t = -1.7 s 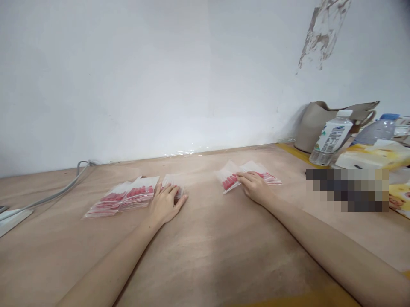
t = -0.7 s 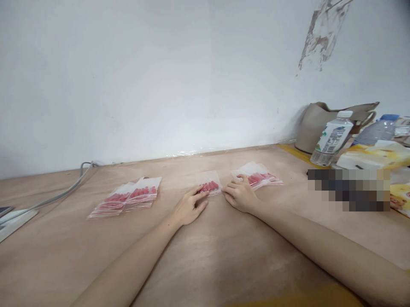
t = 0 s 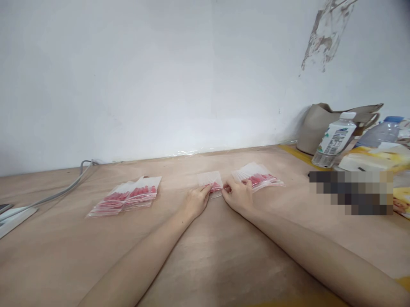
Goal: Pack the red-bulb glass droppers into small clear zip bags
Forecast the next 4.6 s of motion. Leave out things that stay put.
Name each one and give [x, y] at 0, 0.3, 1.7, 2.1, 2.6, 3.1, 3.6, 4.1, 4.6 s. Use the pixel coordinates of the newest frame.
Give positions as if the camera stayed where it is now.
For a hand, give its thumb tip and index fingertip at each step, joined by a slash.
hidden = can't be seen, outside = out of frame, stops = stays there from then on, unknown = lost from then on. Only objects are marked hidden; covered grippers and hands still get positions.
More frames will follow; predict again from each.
clear zip bag of red-bulb droppers: [211, 184] [212, 184] [216, 184] [215, 183] [215, 183] [214, 184] [213, 185] [216, 184] [239, 180]
left hand: [209, 192]/[214, 187] [204, 196]/[215, 187] [213, 199]/[213, 195] [225, 192]/[226, 195] [223, 191]/[222, 195] [210, 194]/[209, 197] [206, 196]/[202, 199] [205, 197]/[204, 188] [159, 195]/[151, 188]
right hand: [225, 187]/[224, 189] [227, 191]/[224, 193] [232, 190]/[231, 194] [230, 191]/[229, 193] [230, 190]/[231, 194] [232, 190]/[231, 194] [232, 190]/[231, 194] [227, 190]/[221, 191] [248, 185]/[242, 178]

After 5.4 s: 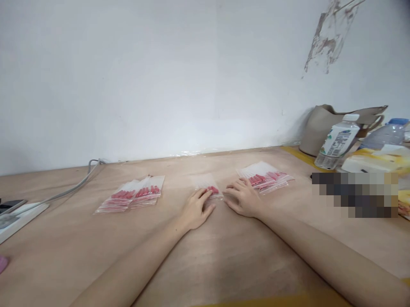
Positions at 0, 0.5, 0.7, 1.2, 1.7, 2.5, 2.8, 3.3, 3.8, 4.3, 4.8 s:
clear zip bag of red-bulb droppers: [209, 188] [211, 188] [212, 188] [213, 188] [213, 187] [212, 186] [212, 186] [213, 187] [213, 187] [215, 188] [245, 178]
left hand: [213, 205]/[213, 190] [210, 206]/[208, 189] [210, 205]/[210, 189] [211, 200]/[213, 200] [212, 200]/[213, 202] [222, 196]/[223, 198] [221, 195]/[222, 198] [210, 196]/[211, 199] [206, 198]/[201, 201] [203, 201]/[200, 191] [173, 190]/[155, 189]
right hand: [228, 198]/[224, 192] [232, 198]/[222, 193] [229, 196]/[225, 196] [227, 196]/[226, 197] [227, 196]/[227, 199] [227, 195]/[226, 197] [227, 195]/[227, 197] [229, 194]/[229, 197] [229, 194]/[230, 197] [231, 195]/[226, 197] [256, 183]/[262, 181]

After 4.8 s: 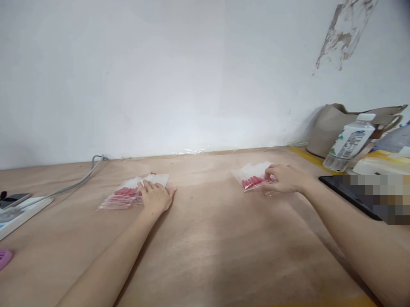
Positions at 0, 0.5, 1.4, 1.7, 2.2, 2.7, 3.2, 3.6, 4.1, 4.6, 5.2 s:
clear zip bag of red-bulb droppers: [154, 185] [190, 187] [217, 189] [217, 189] [217, 189] [216, 188] [215, 187] [215, 187] [213, 189] [215, 190] [245, 177]
left hand: [175, 188]/[157, 186] [209, 199]/[203, 183] [212, 207]/[221, 200] [211, 206]/[217, 199] [211, 206]/[217, 198] [224, 200]/[228, 198] [224, 197]/[226, 201] [218, 197]/[220, 198] [203, 200]/[202, 202] [205, 206]/[203, 204] [175, 191]/[158, 193]
right hand: [261, 183]/[267, 182] [241, 185]/[244, 186] [233, 204]/[228, 199] [239, 203]/[229, 199] [232, 197]/[232, 198] [231, 197]/[230, 198] [229, 197]/[228, 199] [230, 196]/[228, 198] [229, 196]/[228, 199] [229, 198]/[223, 198] [251, 177]/[258, 181]

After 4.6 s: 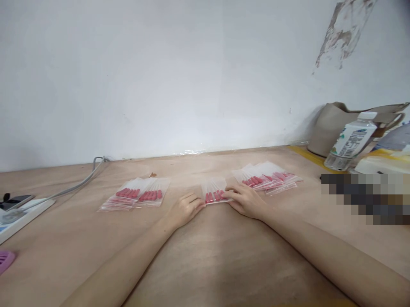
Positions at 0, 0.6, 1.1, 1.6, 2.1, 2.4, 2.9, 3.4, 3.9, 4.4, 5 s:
clear zip bag of red-bulb droppers: [215, 191] [245, 178] stops
clear zip bag of red-bulb droppers: [154, 192] [155, 191] [200, 193] [214, 190] [215, 188] [215, 188] [214, 186] [214, 188] [213, 189] [219, 187] [271, 173]
left hand: [206, 207]/[204, 204] [176, 192]/[159, 194] [199, 196]/[197, 184] [217, 204]/[215, 187] [210, 203]/[215, 200] [215, 204]/[218, 194] [223, 197]/[226, 198] [213, 198]/[214, 201] [201, 200]/[201, 204] [190, 198]/[189, 191] [146, 195]/[138, 190]
right hand: [230, 199]/[224, 198] [252, 178]/[259, 182] [238, 191]/[238, 186] [228, 202]/[224, 195] [230, 197]/[228, 200] [231, 196]/[230, 199] [228, 195]/[227, 196] [229, 196]/[228, 199] [230, 197]/[229, 200] [237, 189]/[231, 190] [287, 180]/[281, 178]

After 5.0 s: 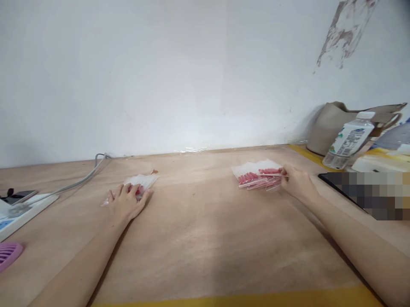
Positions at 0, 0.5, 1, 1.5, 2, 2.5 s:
clear zip bag of red-bulb droppers: [135, 188] [181, 189] [212, 184] stops
left hand: [149, 191]/[140, 186] [191, 200]/[189, 188] [208, 200]/[213, 194] [208, 201]/[213, 197] [217, 199]/[220, 193] [222, 194]/[222, 198]
right hand: [286, 177]/[280, 175] [240, 191]/[235, 189] [227, 200]/[220, 195] [230, 195]/[224, 194] [228, 194]/[226, 196] [226, 194]/[226, 196]

